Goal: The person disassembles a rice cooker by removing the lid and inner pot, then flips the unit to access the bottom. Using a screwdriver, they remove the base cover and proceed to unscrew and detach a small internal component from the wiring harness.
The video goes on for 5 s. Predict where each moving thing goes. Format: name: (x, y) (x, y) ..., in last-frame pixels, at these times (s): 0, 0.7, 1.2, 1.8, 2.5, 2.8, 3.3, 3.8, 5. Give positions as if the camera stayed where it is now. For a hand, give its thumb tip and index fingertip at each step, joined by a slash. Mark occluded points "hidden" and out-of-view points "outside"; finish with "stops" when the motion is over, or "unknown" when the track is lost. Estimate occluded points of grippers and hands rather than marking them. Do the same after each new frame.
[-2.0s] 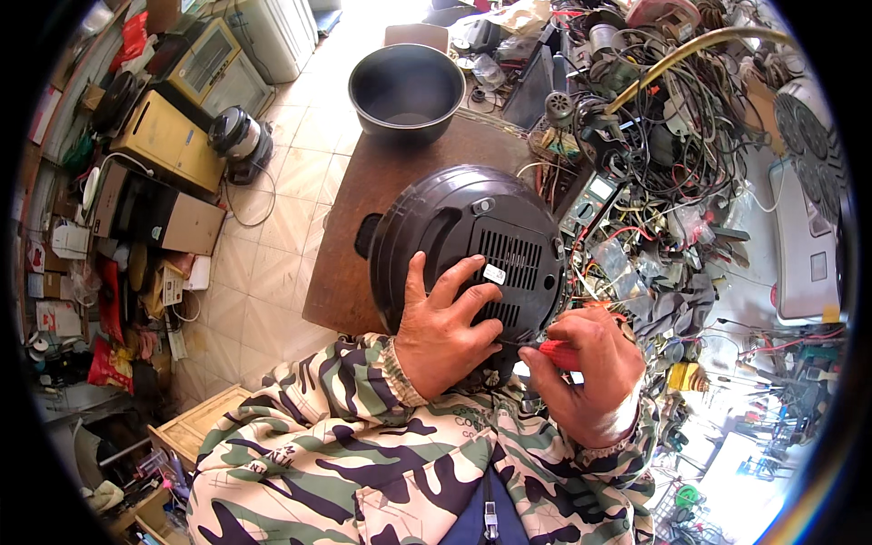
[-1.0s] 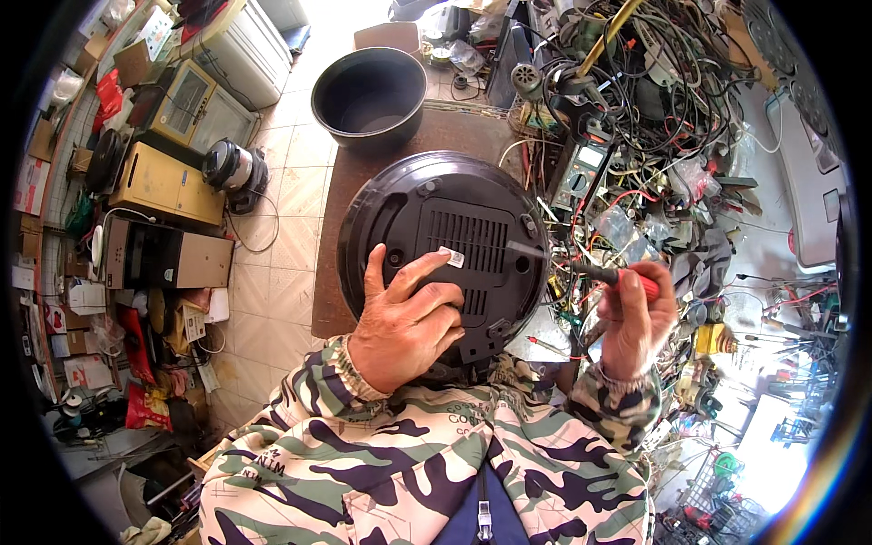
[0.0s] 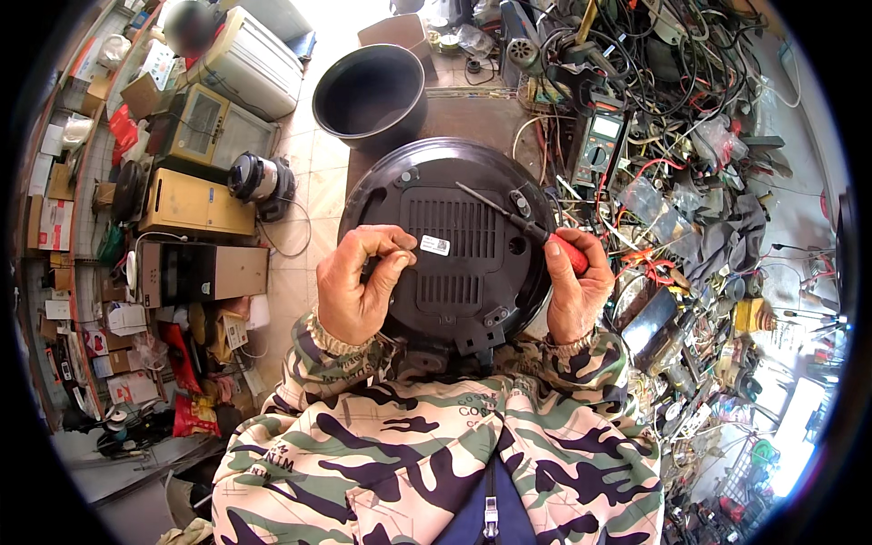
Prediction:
red-handled screwdriver: (534, 233) (535, 274) (488, 275) (473, 293) (557, 294) (619, 180) (536, 141) (526, 141) (568, 195)
black vented base cover: (451, 248) (451, 248) (451, 248) (440, 244) (511, 179) (567, 142) hidden hidden (499, 135)
left hand: (403, 252)/(392, 251) (376, 216)/(373, 202) (388, 283)/(395, 251) (393, 279)/(408, 275) (398, 280)/(409, 278) (409, 287)/(417, 290) (406, 273)/(414, 280) (454, 146)/(461, 149) (469, 143)/(480, 133)
right hand: (548, 245)/(558, 234) (518, 297)/(527, 286) (481, 293)/(493, 266) (458, 330)/(480, 275) (558, 270)/(559, 255) (599, 176)/(606, 172) (547, 151)/(550, 145) (531, 149)/(534, 143) (541, 206)/(551, 197)

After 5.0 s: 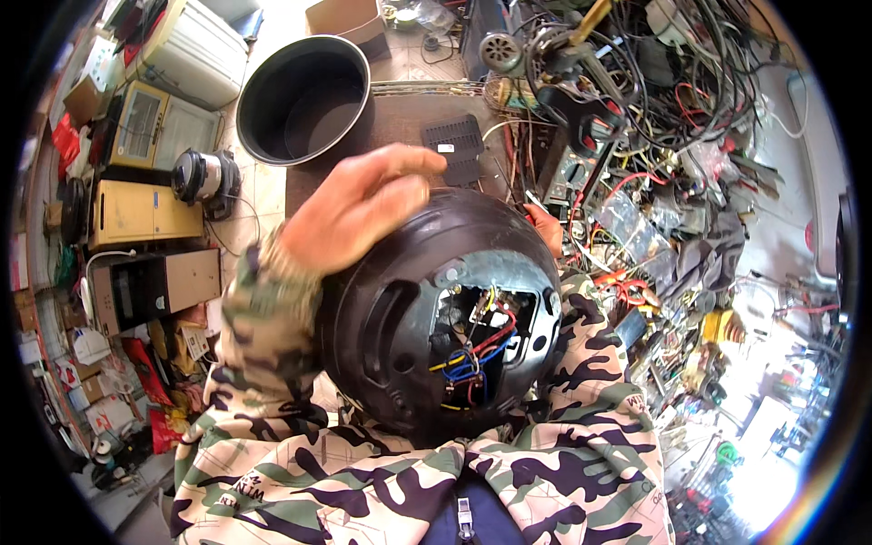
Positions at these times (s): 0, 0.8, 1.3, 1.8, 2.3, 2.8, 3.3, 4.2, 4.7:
red-handled screwdriver: (537, 207) (529, 308) (552, 317) (522, 384) (503, 372) (508, 360) (509, 364) (512, 382) (506, 392)
left hand: (424, 191)/(439, 168) (454, 254)/(457, 207) (459, 245)/(461, 200) (455, 245)/(460, 203) (453, 248)/(458, 203) (455, 248)/(458, 205) (452, 247)/(457, 204) (456, 243)/(458, 198) (456, 236)/(453, 195)
right hand: (505, 219)/(516, 208) (522, 312)/(531, 299) (556, 336)/(555, 326) (518, 395)/(539, 381) (501, 386)/(514, 365) (511, 377)/(513, 354) (510, 380)/(514, 356) (507, 397)/(526, 380) (494, 400)/(523, 393)

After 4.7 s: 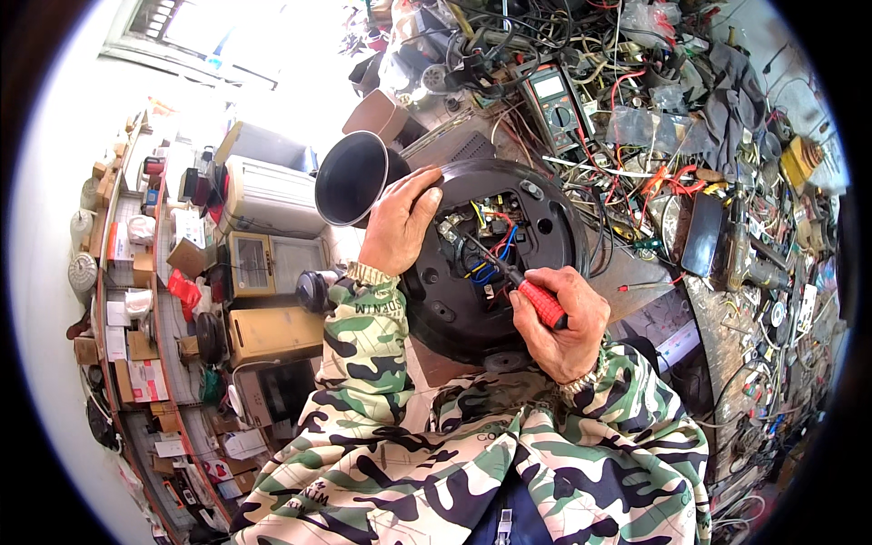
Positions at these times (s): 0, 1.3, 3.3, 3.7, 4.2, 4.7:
black rice cooker body: (493, 264) (485, 261) (491, 260) (491, 259) (486, 256) (469, 257)
red-handled screwdriver: (519, 281) (520, 271) (540, 290) (538, 289) (533, 272) (466, 209)
left hand: (437, 191)/(434, 173) (388, 229)/(383, 213) (397, 222)/(390, 205) (394, 223)/(391, 205) stops
right hand: (517, 295)/(532, 274) (520, 284)/(532, 266) (541, 299)/(553, 285) (544, 300)/(552, 282) (535, 281)/(548, 260) (448, 207)/(467, 197)

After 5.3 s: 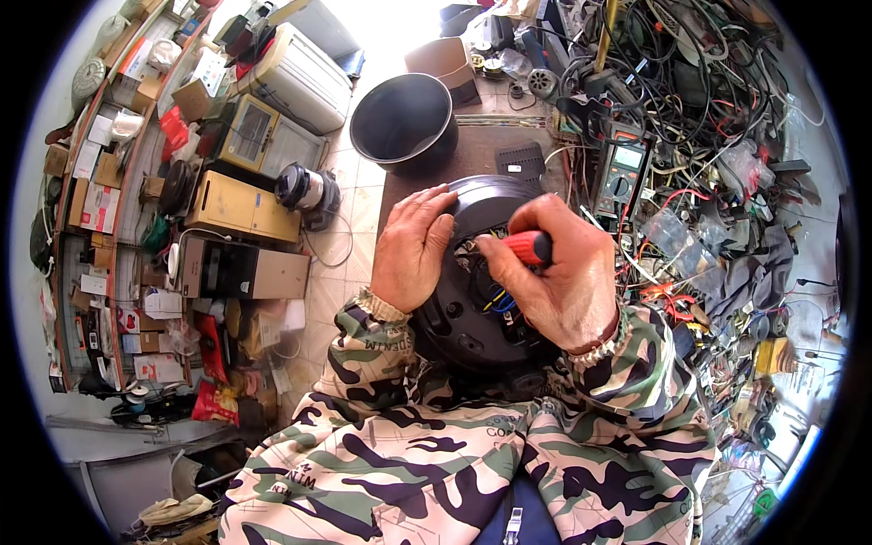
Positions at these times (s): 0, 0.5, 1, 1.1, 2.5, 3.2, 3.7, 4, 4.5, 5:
red-handled screwdriver: (515, 248) (475, 225) (473, 216) (470, 215) (582, 345) (572, 353) stops
left hand: (449, 217)/(449, 194) (449, 222)/(453, 198) (447, 229)/(453, 206) (450, 230)/(453, 202) (432, 217)/(437, 198) (426, 225)/(433, 203) stops
right hand: (484, 246)/(515, 230) (416, 218)/(426, 229) (408, 217)/(441, 240) (404, 226)/(445, 245) (633, 317)/(593, 327) (599, 332)/(586, 335) (600, 330)/(584, 333) (599, 326)/(583, 332) stops

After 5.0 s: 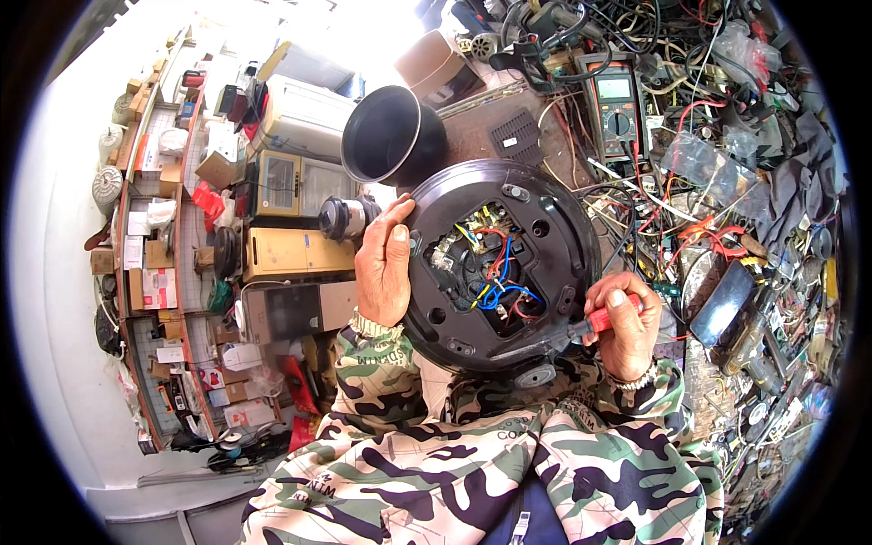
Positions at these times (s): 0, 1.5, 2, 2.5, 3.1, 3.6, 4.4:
red-handled screwdriver: (585, 326) hidden (586, 326) (574, 302) (507, 292) stops

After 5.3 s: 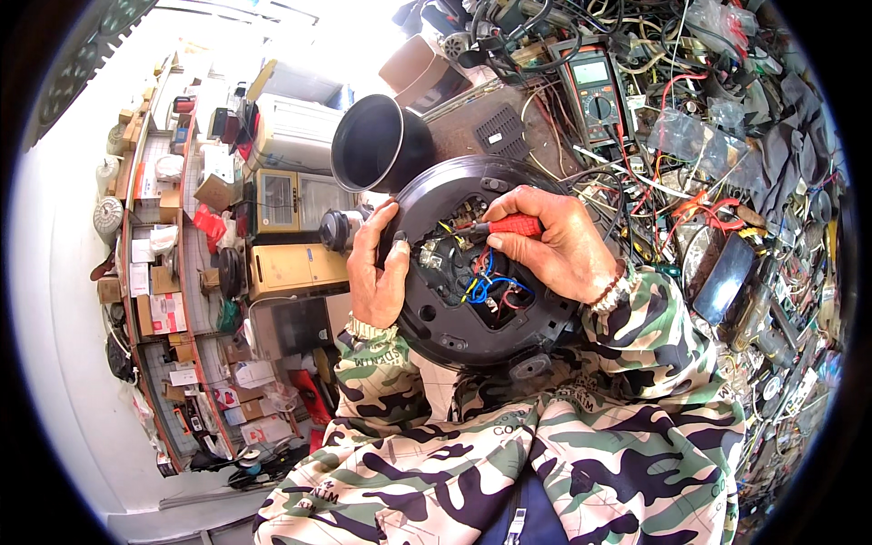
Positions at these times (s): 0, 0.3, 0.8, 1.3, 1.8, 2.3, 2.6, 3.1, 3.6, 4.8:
red-handled screwdriver: (490, 228) (493, 225) (543, 254) (461, 249) (434, 254) (473, 229) (496, 215) (532, 192) (526, 196) (506, 186)
left hand: (399, 246)/(392, 207) (400, 246)/(393, 207) (387, 238)/(392, 207) (395, 237)/(397, 207) (400, 238)/(401, 209) (406, 242)/(403, 212) (405, 241)/(403, 211) (404, 242)/(395, 210) (419, 258)/(432, 227) (413, 251)/(424, 221)
right hand: (494, 239)/(496, 222) (501, 235)/(505, 219) (554, 264)/(562, 238) (454, 262)/(457, 208) (422, 267)/(422, 229) (381, 261)/(398, 235) (385, 262)/(396, 237) (538, 192)/(539, 175) (532, 215)/(542, 189) (515, 208)/(524, 181)

